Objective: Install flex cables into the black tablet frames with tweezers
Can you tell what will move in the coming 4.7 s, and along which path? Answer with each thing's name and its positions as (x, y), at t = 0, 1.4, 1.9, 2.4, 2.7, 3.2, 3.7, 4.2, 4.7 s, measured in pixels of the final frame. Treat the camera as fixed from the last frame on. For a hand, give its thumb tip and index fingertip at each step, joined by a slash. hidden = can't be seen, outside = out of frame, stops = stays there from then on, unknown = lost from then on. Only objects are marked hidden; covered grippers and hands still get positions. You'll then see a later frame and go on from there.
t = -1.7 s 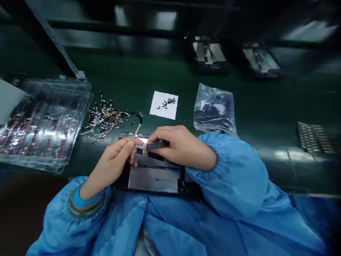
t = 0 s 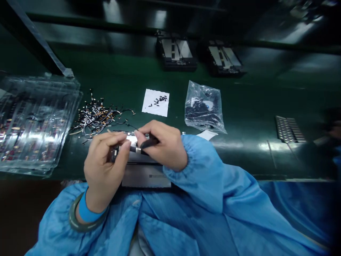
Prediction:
black tweezers: (149, 143) hidden (187, 132) (157, 154) (154, 153) (154, 153) (159, 153) stops
thin black flex cable: (129, 127) hidden (165, 125) (152, 135) (154, 134) (153, 135) (161, 140) stops
left hand: (126, 142)/(126, 135) (20, 209)/(21, 212) unknown

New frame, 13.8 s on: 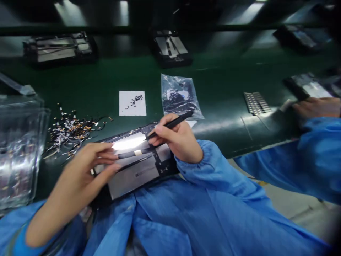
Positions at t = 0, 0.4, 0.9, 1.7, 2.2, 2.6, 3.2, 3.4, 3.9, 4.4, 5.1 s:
black tweezers: (170, 124) (131, 136) (130, 136) (141, 122) (142, 123) (141, 124) (142, 122) (141, 124) (130, 135) (121, 156) (130, 125)
thin black flex cable: hidden hidden hidden hidden hidden outside outside (31, 144) (107, 131) (111, 136) (112, 125)
right hand: (155, 125)/(162, 127) (119, 134)/(128, 139) (117, 133)/(127, 139) (123, 128)/(131, 128) (122, 130)/(132, 128) (120, 130)/(132, 128) (122, 128)/(132, 127) (124, 127)/(125, 133) (112, 143)/(107, 143) (121, 142)/(116, 143) (108, 131)/(109, 136)

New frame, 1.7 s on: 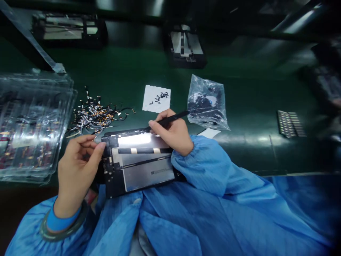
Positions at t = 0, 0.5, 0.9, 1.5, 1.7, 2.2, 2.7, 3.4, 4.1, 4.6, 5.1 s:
black tweezers: (169, 119) (171, 120) (170, 121) (172, 119) (174, 122) (159, 130) (147, 150) (166, 120) (195, 114) (147, 148) (145, 147)
thin black flex cable: hidden hidden (3, 133) outside (65, 120) (136, 122) (139, 128) (146, 116) (173, 114) (145, 132) (144, 133)
left hand: (102, 145)/(94, 137) (18, 139)/(6, 137) (17, 138)/(11, 138) (3, 123)/outside (74, 128)/(67, 113) (142, 148)/(137, 140) (141, 142)/(138, 141) (139, 141)/(137, 136) unknown
right hand: (149, 122)/(156, 123) (148, 124)/(157, 123) (147, 123)/(157, 123) (150, 122)/(158, 123) (156, 121)/(153, 128) (141, 135)/(133, 134) (149, 136)/(142, 136) (145, 122)/(140, 128) (172, 117)/(169, 118) (153, 143)/(148, 133) (152, 141)/(150, 136)

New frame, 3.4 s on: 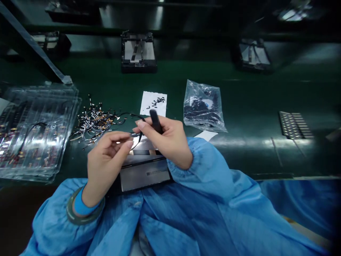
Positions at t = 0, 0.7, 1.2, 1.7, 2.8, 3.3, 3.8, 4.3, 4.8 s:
black tweezers: (156, 122) (185, 116) (143, 150) (142, 149) (150, 149) (150, 150) (156, 149) (174, 126) (171, 127)
thin black flex cable: (139, 119) (165, 117) (141, 135) (140, 136) (149, 136) (149, 136) (153, 136) (149, 135) (148, 135)
right hand: (136, 124)/(134, 130) (164, 120)/(162, 121) (148, 144)/(144, 135) (148, 142)/(146, 138) (160, 141)/(155, 137) (160, 140)/(156, 137) (171, 139)/(164, 136) (160, 127)/(157, 126) (156, 127)/(157, 129)

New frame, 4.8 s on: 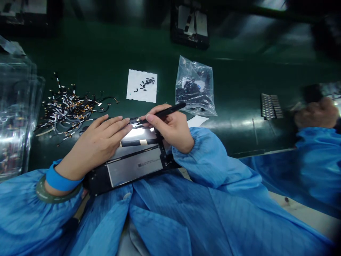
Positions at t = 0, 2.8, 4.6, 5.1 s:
black tweezers: (162, 114) (197, 139) hidden (248, 118)
black tablet frame: (132, 152) (145, 147) outside outside
black tablet frame: hidden (146, 7) outside (118, 154)
left hand: (119, 137)/(132, 129) (122, 118)/(117, 107) (47, 129)/(67, 105) (85, 140)/(83, 124)
right hand: (145, 115)/(146, 117) (194, 137)/(175, 139) outside (280, 86)/(245, 108)

